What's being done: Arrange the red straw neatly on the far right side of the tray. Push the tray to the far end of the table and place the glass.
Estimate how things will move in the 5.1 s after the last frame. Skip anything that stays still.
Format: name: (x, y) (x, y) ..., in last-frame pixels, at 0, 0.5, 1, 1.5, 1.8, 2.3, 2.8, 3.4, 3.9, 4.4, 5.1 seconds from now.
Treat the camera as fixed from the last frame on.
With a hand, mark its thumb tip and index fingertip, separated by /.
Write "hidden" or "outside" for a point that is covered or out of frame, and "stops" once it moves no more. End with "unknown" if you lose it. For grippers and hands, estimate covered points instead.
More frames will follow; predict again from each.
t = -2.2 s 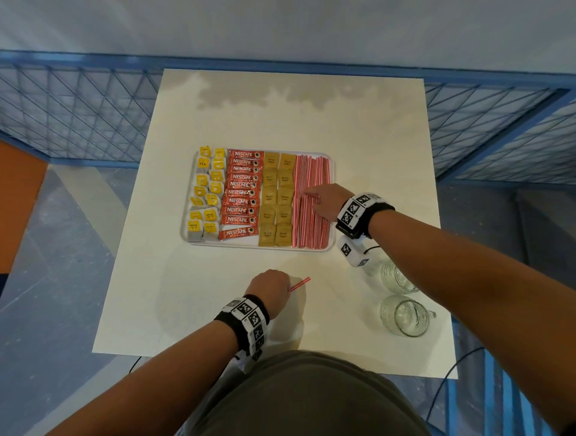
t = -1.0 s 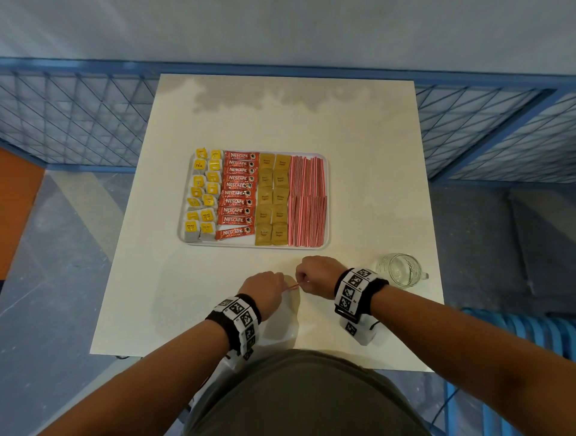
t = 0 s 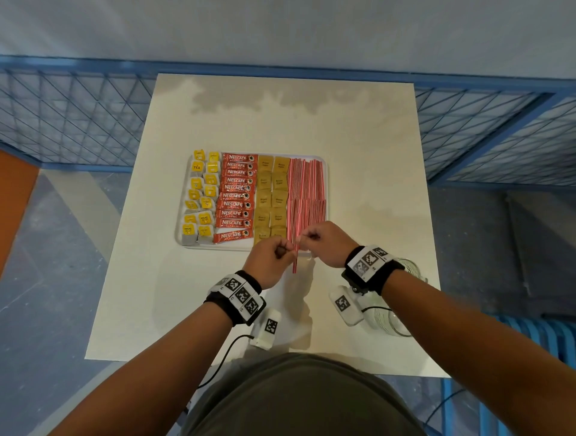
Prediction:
red striped straw: (295, 252) (307, 229) hidden hidden hidden hidden hidden hidden hidden hidden hidden
red Nescafe sachet: (232, 236) (232, 236) (232, 236) (235, 235) (235, 235) (238, 237) (243, 237) (243, 229) stops
white tray of sachets and straws: (253, 201) (253, 201) (253, 201) (253, 201) (253, 201) (253, 201) (253, 201) (253, 201) (254, 201) (250, 192) (250, 190)
left hand: (294, 253)/(293, 255) (274, 253)/(273, 246) (271, 253)/(271, 246) (228, 244)/(226, 235) (219, 238)/(217, 238) (220, 231)/(220, 234) (220, 235)/(221, 236) (186, 234)/(176, 237) (194, 245)/(176, 231) (192, 236)/(180, 229) (205, 236)/(178, 200)
right hand: (298, 239)/(309, 252) (306, 212)/(318, 220) (303, 214)/(317, 223) (272, 226)/(274, 229) (250, 233)/(250, 231) (243, 234)/(241, 232) (244, 231)/(244, 230) (315, 236)/(323, 235) (311, 246)/(330, 234) (306, 235)/(320, 226) (289, 237)/(318, 204)

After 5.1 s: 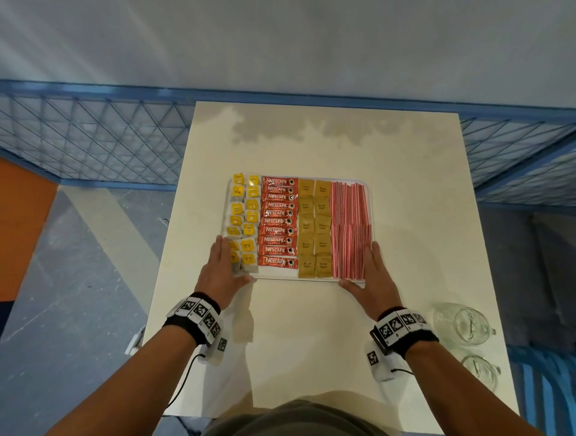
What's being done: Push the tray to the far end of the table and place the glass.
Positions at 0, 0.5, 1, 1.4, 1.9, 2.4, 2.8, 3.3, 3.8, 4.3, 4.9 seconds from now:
white tray of sachets and straws: (298, 228) (289, 205) (284, 179) (281, 162) (280, 148) stops
left hand: (252, 277)/(224, 238) (243, 251)/(221, 215) (241, 223)/(225, 190) (240, 203)/(225, 172) (239, 187)/(226, 158) (239, 184)/(227, 154) (239, 182)/(227, 157) (234, 181)/(223, 162) (234, 181)/(224, 160) (233, 181)/(223, 163) (234, 182)/(223, 165)
right hand: (341, 280)/(371, 245) (331, 250)/(356, 215) (323, 221)/(347, 188) (320, 202)/(344, 171) (318, 187)/(339, 158) (318, 183)/(338, 154) (318, 183)/(339, 154) (327, 184)/(342, 162) (329, 185)/(345, 164) stops

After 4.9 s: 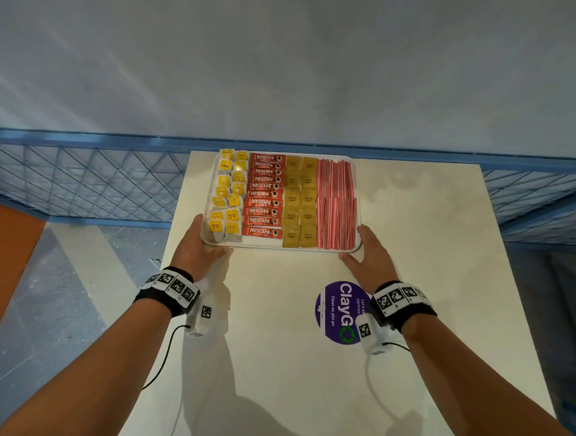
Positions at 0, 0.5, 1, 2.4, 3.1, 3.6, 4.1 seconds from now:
left hand: (229, 248)/(217, 229) (237, 309)/(222, 286) (310, 414)/(307, 395) unknown
right hand: (343, 253)/(357, 228) (388, 321)/(388, 301) (549, 435)/(540, 405) outside unknown

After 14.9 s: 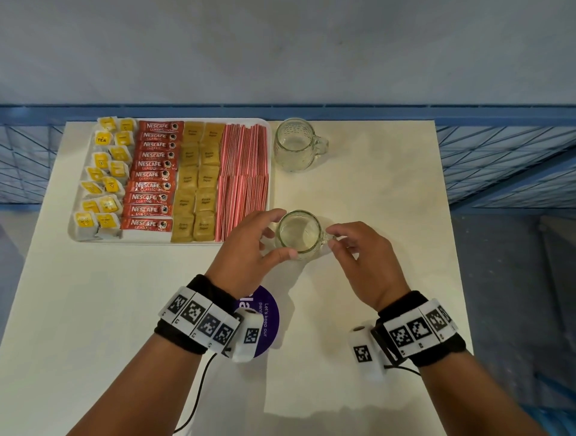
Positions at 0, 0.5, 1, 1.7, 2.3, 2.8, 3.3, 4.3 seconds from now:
clear glass mug: (300, 235) (294, 201) (294, 186) stops
left hand: (295, 252)/(286, 212) (290, 214)/(278, 180) (289, 197)/(278, 163) (290, 198)/(276, 164) (288, 158)/(282, 131) (290, 155)/(285, 131) (289, 158)/(280, 133) (293, 198)/(281, 160)
right hand: (334, 241)/(327, 233) (327, 206)/(321, 197) (327, 188)/(320, 180) (331, 184)/(326, 175) (331, 147)/(327, 139) (331, 140)/(326, 137) (332, 139)/(329, 134) (328, 184)/(324, 176)

